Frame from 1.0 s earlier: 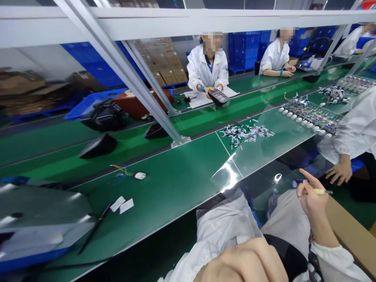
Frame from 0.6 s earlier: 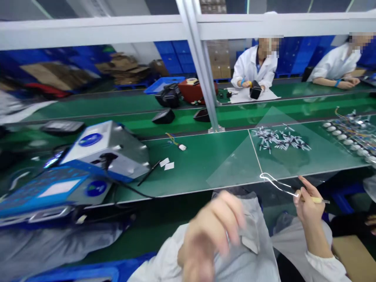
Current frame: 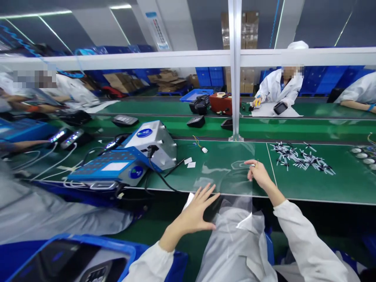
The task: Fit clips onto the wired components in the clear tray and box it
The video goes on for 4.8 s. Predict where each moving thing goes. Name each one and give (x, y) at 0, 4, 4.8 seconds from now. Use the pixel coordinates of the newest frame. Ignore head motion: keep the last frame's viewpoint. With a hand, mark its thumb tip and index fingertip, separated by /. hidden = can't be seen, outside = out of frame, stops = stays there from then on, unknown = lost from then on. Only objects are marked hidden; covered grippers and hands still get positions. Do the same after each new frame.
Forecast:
small yellow tool: (253, 165) (324, 180) (324, 180)
left hand: (215, 227)/(219, 193) outside outside

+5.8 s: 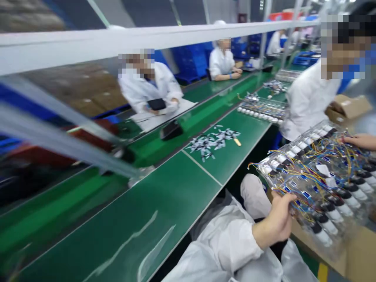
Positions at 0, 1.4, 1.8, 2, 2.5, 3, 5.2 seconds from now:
clear tray of wired components: (320, 182) (166, 206) stops
small white packets: (326, 175) (171, 197) (174, 196) (173, 197) (171, 193) (174, 204) outside
left hand: (296, 198)/(288, 187) (201, 228)/(199, 214) (171, 204)/(173, 199) (175, 202)/(174, 194) (160, 197)/(167, 196) (175, 207)/(177, 201) unknown
right hand: (329, 129)/(334, 144) (170, 190)/(169, 190) (182, 193)/(182, 196) (180, 192)/(179, 194) (175, 189)/(177, 190) (184, 194)/(183, 195) (210, 159)/(212, 158)

